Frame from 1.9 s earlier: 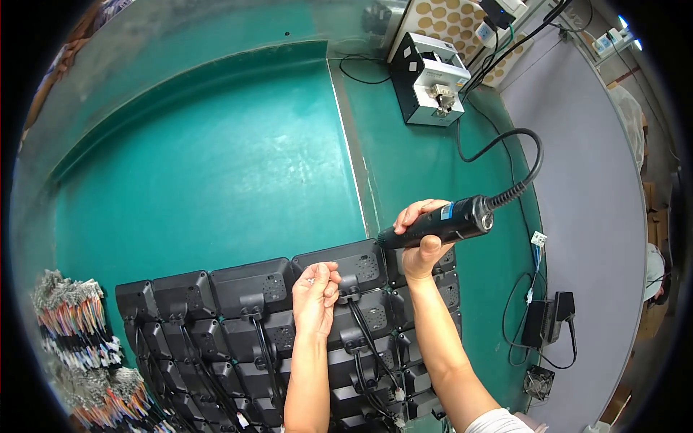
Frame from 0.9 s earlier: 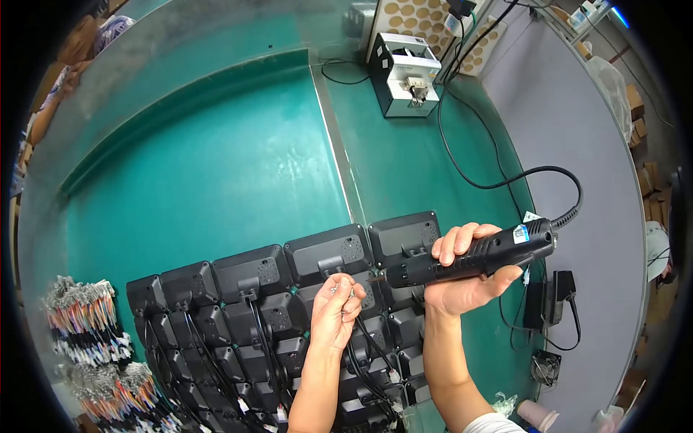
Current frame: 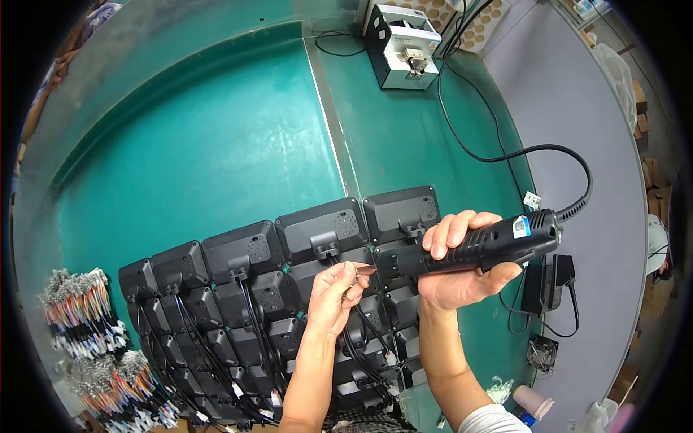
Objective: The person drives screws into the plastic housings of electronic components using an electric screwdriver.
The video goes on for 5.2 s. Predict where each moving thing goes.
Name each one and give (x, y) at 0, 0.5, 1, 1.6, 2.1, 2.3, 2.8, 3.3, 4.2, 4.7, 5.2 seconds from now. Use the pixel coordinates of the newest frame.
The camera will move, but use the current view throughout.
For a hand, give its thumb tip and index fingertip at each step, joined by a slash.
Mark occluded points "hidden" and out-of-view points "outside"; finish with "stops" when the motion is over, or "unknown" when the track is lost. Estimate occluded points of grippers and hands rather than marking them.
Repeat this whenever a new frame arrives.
black electric screwdriver: (470, 247) (464, 249) (461, 250) (431, 232) (427, 252) (443, 226) (453, 259) (430, 238) (444, 279) (451, 302) (446, 300)
handful of small silver screws: (353, 283) (352, 286) (353, 286) (316, 259) (288, 237) (297, 252) (323, 284) (319, 306) (313, 304) (326, 315) (307, 300)
left hand: (350, 263)/(366, 269) (343, 257)/(361, 273) (341, 257)/(366, 271) (292, 215)/(303, 216) (301, 217)/(310, 222) (315, 236)/(319, 236) (339, 268)/(348, 275) (316, 277)/(326, 275) (330, 296)/(331, 292) (346, 305)/(352, 320) (301, 274)/(309, 267)
right hand: (524, 276)/(475, 222) (521, 278)/(473, 224) (515, 281)/(472, 225) (422, 261)/(427, 208) (415, 284)/(414, 226) (474, 247)/(442, 204) (511, 283)/(463, 232) (425, 263)/(427, 216) (500, 296)/(453, 251) (505, 320)/(460, 276) (442, 327)/(441, 274)

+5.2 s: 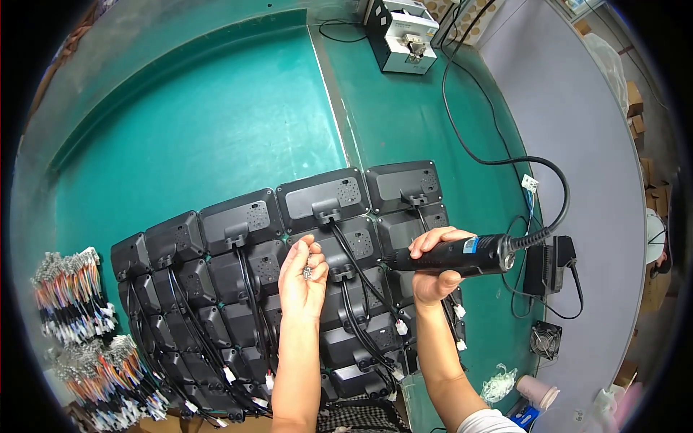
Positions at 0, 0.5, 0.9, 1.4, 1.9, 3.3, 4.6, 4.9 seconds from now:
black electric screwdriver: (455, 257) (443, 288) (436, 270) (448, 261) (466, 280) (443, 268) (465, 320) (466, 321)
handful of small silver screws: (306, 272) (317, 279) (316, 272) (318, 272) (309, 292) (332, 324) hidden (338, 331)
left hand: (301, 243)/(309, 237) (312, 250)/(322, 252) (311, 245)/(319, 246) (312, 243)/(321, 244) (326, 281)/(329, 279) (327, 299)/(336, 299) (348, 315)/(360, 318) (354, 315)/(363, 320)
right hand: (454, 282)/(447, 234) (432, 317)/(436, 263) (422, 299)/(424, 245) (485, 261)/(446, 239) (509, 295)/(471, 256) (434, 294)/(437, 245) (509, 343)/(471, 294) (509, 344)/(473, 298)

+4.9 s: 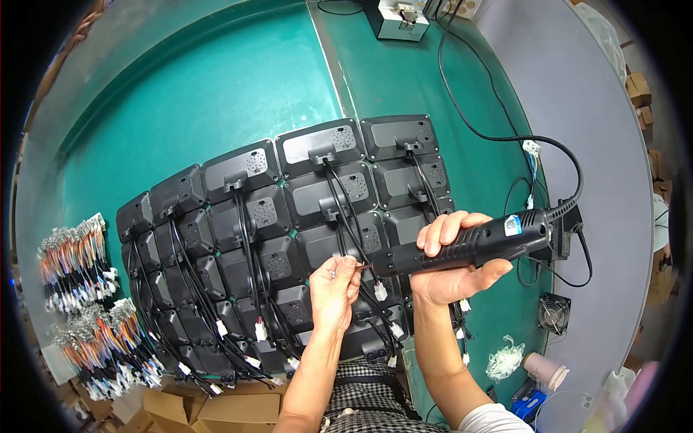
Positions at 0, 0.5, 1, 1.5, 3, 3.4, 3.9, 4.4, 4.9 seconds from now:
black electric screwdriver: (461, 246) (468, 256) (438, 289) (478, 254) (453, 261) (451, 268) (441, 267) (478, 297) (475, 327)
handful of small silver screws: (331, 274) (322, 270) (325, 266) (318, 279) (341, 318) (343, 318) (344, 315) (337, 318) (338, 313)
left hand: (348, 256)/(358, 263) (316, 242)/(326, 239) (317, 242)/(328, 245) (332, 265)/(340, 262) (338, 292)/(346, 291) (339, 294)/(348, 294) (341, 293)/(350, 293) (349, 306)/(356, 304) (357, 315)/(373, 319)
right hand: (512, 273)/(467, 220) (469, 287)/(459, 233) (416, 316)/(426, 257) (514, 283)/(482, 228) (448, 291)/(448, 239) (446, 296)/(442, 243) (426, 296)/(429, 244) (519, 325)/(483, 272) (514, 356)/(486, 303)

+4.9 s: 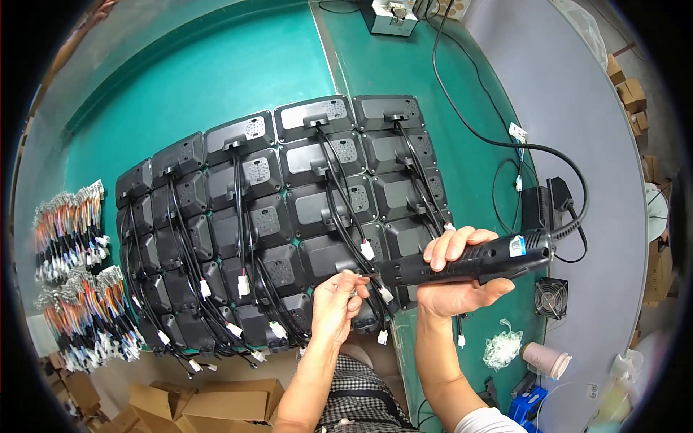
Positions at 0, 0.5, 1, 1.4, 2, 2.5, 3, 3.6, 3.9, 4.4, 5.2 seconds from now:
black electric screwdriver: (468, 263) (459, 263) (451, 280) (471, 284) (478, 296) (458, 276) (451, 281) (467, 318) (470, 324) (485, 329) (446, 343)
handful of small silver screws: (325, 274) (327, 270) (331, 272) (331, 303) (354, 316) (344, 321) (342, 323) (341, 324) (346, 327) (341, 338) (332, 332)
left hand: (344, 272)/(361, 280) (322, 249)/(332, 247) (323, 250)/(333, 251) (345, 290)/(354, 288) (340, 294)/(364, 303) (340, 297)/(348, 294) (340, 297)/(347, 299) (356, 313)/(360, 315) (365, 317)/(367, 321) (340, 313)/(350, 310) (339, 300)/(348, 301)
right hand: (516, 294)/(477, 239) (458, 290)/(454, 242) (450, 306)/(446, 255) (520, 307)/(484, 259) (507, 322)/(478, 270) (454, 303)/(451, 255) (448, 305)/(442, 257) (512, 342)/(475, 294) (510, 350)/(476, 302) (510, 358)/(489, 307) (438, 372)/(443, 320)

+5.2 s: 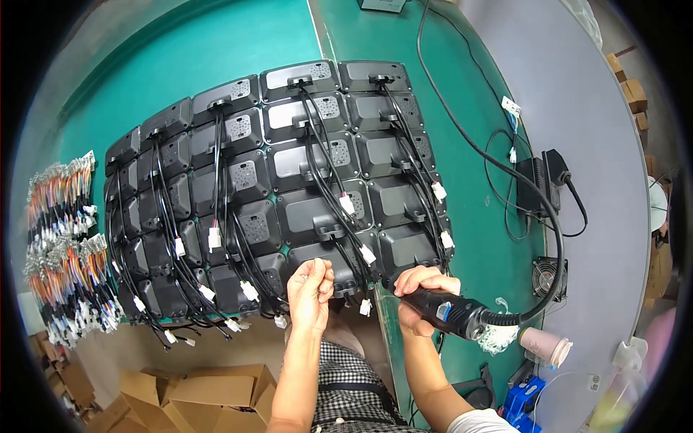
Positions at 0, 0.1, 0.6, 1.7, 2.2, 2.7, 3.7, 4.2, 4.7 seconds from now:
black electric screwdriver: (435, 307) (436, 306) (439, 265) (325, 248) (304, 255) (293, 229) (361, 283) (368, 287) (363, 290)
handful of small silver screws: (310, 295) (308, 294) (303, 289) (315, 308) (326, 292) (312, 298) (283, 311) (286, 313) (302, 320)
left hand: (318, 261)/(328, 263) (319, 260)/(329, 263) (318, 274)/(326, 271) (302, 282)/(324, 284) (317, 272)/(326, 275) (314, 271)/(324, 277) (295, 300)/(301, 300) (297, 301)/(303, 308) (289, 298)/(316, 315)
right hand: (427, 341)/(432, 281) (426, 340)/(431, 280) (481, 303)/(449, 232) (329, 293)/(331, 217) (284, 292)/(304, 223) (271, 269)/(290, 214) (428, 317)/(370, 252) (436, 318)/(378, 256) (417, 324)/(371, 260)

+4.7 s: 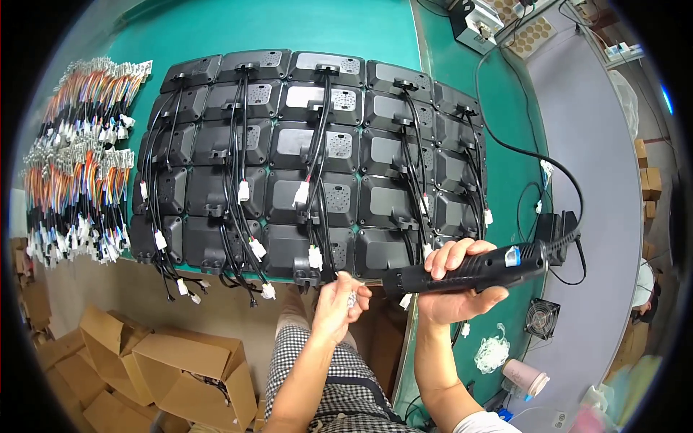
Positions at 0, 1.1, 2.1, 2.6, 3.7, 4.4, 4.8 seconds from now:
black electric screwdriver: (466, 271) (418, 280) (493, 165) (480, 161) (433, 150) (481, 202) (446, 209)
handful of small silver screws: (352, 299) hidden (327, 189) (338, 219) (341, 237) (333, 257) (329, 270)
left hand: (347, 275)/(366, 297) (379, 283)/(381, 273) (352, 183)/(358, 192) (341, 193)/(363, 211) (360, 231)/(364, 230) (361, 213)/(362, 231) (338, 242)/(352, 249)
right hand: (508, 299)/(474, 249) (407, 309)/(404, 259) (558, 207)/(507, 149) (525, 193)/(486, 145) (445, 163)/(435, 143) (538, 233)/(493, 181) (448, 234)/(441, 193)

